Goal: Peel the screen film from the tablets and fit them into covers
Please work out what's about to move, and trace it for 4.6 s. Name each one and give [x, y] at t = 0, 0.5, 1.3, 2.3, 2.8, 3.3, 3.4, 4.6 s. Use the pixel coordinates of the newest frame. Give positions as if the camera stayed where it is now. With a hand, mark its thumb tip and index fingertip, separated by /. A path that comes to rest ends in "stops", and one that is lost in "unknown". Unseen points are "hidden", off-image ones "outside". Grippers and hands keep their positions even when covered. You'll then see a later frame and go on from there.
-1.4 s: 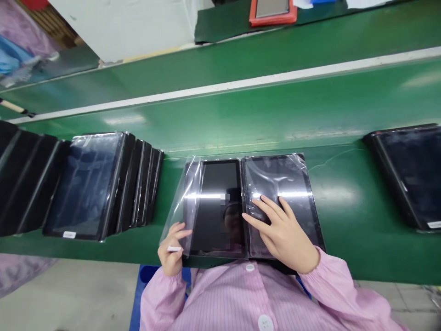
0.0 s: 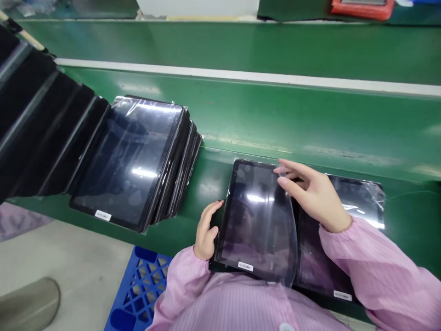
black tablet: [338, 245] [338, 245] [338, 245] [338, 245] [330, 240] [327, 239] [327, 239] [346, 246]
clear screen film: [259, 221] [262, 230] [289, 234] [253, 219] stops
clear screen film: [339, 243] [339, 243] [339, 243] [339, 243] [339, 243] [330, 241] [329, 241] [379, 275]
left hand: [215, 226]/[220, 205] [212, 220]/[225, 208] [211, 219]/[224, 208] [214, 233]/[210, 213] [301, 290]/[329, 281] [302, 292]/[326, 280] [306, 292]/[326, 279] [298, 270]/[304, 216]
right hand: [277, 177]/[276, 162] [290, 185]/[282, 175] [306, 181]/[326, 192] [386, 213]/[407, 171] [377, 263]/[360, 241] [360, 214]/[369, 193] [359, 202]/[362, 185] outside

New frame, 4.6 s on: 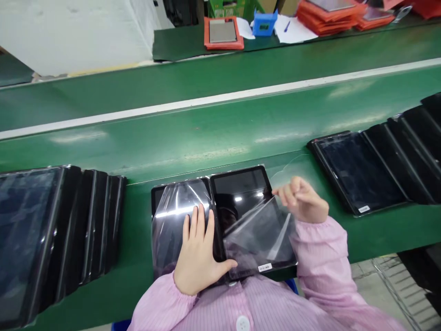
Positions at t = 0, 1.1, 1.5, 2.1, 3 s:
black tablet: [252, 219] [249, 219] [253, 227] [253, 227] [259, 232]
clear screen film: [262, 234] [210, 245] [243, 237] [248, 223] [258, 234]
left hand: [231, 257]/[213, 210] [201, 231]/[199, 233] [221, 241]/[210, 231] [199, 237]/[199, 216] unknown
right hand: [294, 194]/[296, 197] [300, 266]/[287, 230] [271, 235]/[262, 200] [285, 205]/[278, 194] [277, 219]/[277, 205]

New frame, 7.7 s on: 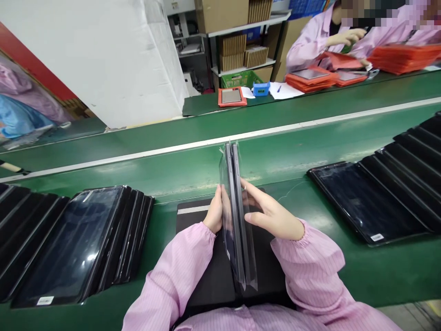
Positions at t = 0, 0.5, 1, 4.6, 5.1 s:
black tablet: [232, 216] [254, 226] hidden [264, 226] [270, 241]
black tablet: [240, 216] [267, 228] hidden [277, 227] [284, 243]
clear screen film: [227, 213] [245, 223] hidden [257, 234] hidden
clear screen film: [247, 230] [273, 238] hidden hidden hidden
right hand: [241, 214]/[229, 174] [268, 218]/[266, 163] [270, 185]/[271, 164] [272, 178]/[260, 147] [280, 209]/[271, 155]

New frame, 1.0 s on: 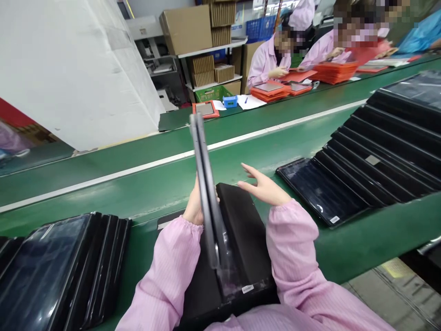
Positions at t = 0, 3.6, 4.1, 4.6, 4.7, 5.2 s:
black tablet: hidden [226, 226] [225, 239] [219, 245] [218, 246] [218, 251]
black tablet: hidden [235, 225] [236, 238] [230, 244] [230, 245] [231, 250]
right hand: [237, 187]/[239, 168] [228, 182]/[216, 155] [229, 209]/[223, 162] [224, 216]/[219, 168] [224, 216]/[218, 169] [229, 219]/[220, 176]

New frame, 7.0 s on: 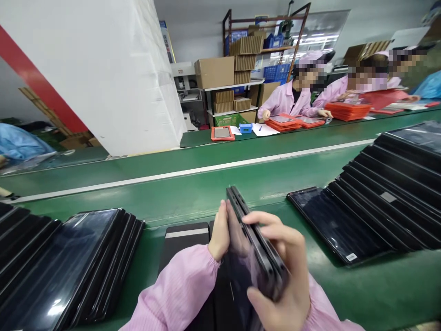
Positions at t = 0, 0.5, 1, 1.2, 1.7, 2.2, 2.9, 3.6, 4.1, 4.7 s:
black tablet: [247, 250] [238, 244] [233, 240] [234, 242] [240, 249] [235, 240] [247, 264] [253, 271] [246, 268] [241, 265]
black tablet: [262, 244] [250, 240] [243, 238] [243, 240] [251, 247] [246, 239] [258, 262] [267, 272] [258, 269] [252, 266]
clear screen film: [239, 257] [232, 248] [228, 242] [229, 244] [233, 251] [229, 243] [238, 262] [245, 266] [239, 266] [235, 265]
right hand: [249, 274]/[264, 231] [249, 303]/[246, 197] [252, 257]/[238, 207] [252, 261]/[240, 209] [252, 264]/[243, 212] [243, 248]/[235, 205] [248, 269]/[246, 204] [268, 224]/[254, 216] [254, 242]/[245, 204] [252, 258]/[243, 200]

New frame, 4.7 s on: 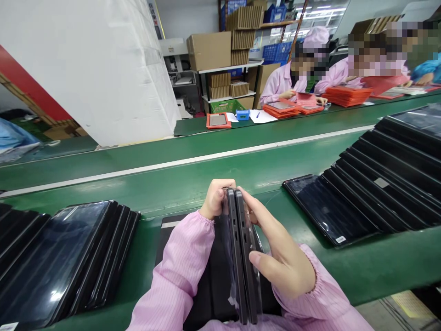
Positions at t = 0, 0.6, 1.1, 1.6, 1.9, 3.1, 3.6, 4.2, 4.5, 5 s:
black tablet: [236, 255] [236, 254] [243, 250] [240, 250] [215, 219] [218, 209] [217, 213] [223, 231] [225, 228] [226, 235]
black tablet: [247, 255] [247, 254] [256, 249] [257, 234] [223, 216] [226, 206] [225, 211] [231, 229] [234, 226] [233, 235]
clear screen film: [230, 255] [229, 254] [235, 244] [235, 252] [229, 241] [214, 212] [213, 217] [218, 231] [220, 230] [221, 235]
right hand: [247, 247]/[239, 189] [242, 250]/[239, 189] [234, 243]/[239, 187] [254, 280]/[256, 206] [237, 270]/[216, 214] [242, 266]/[218, 217] [239, 262]/[222, 226] [238, 238]/[225, 212] [236, 223]/[225, 202] [235, 222]/[230, 209]

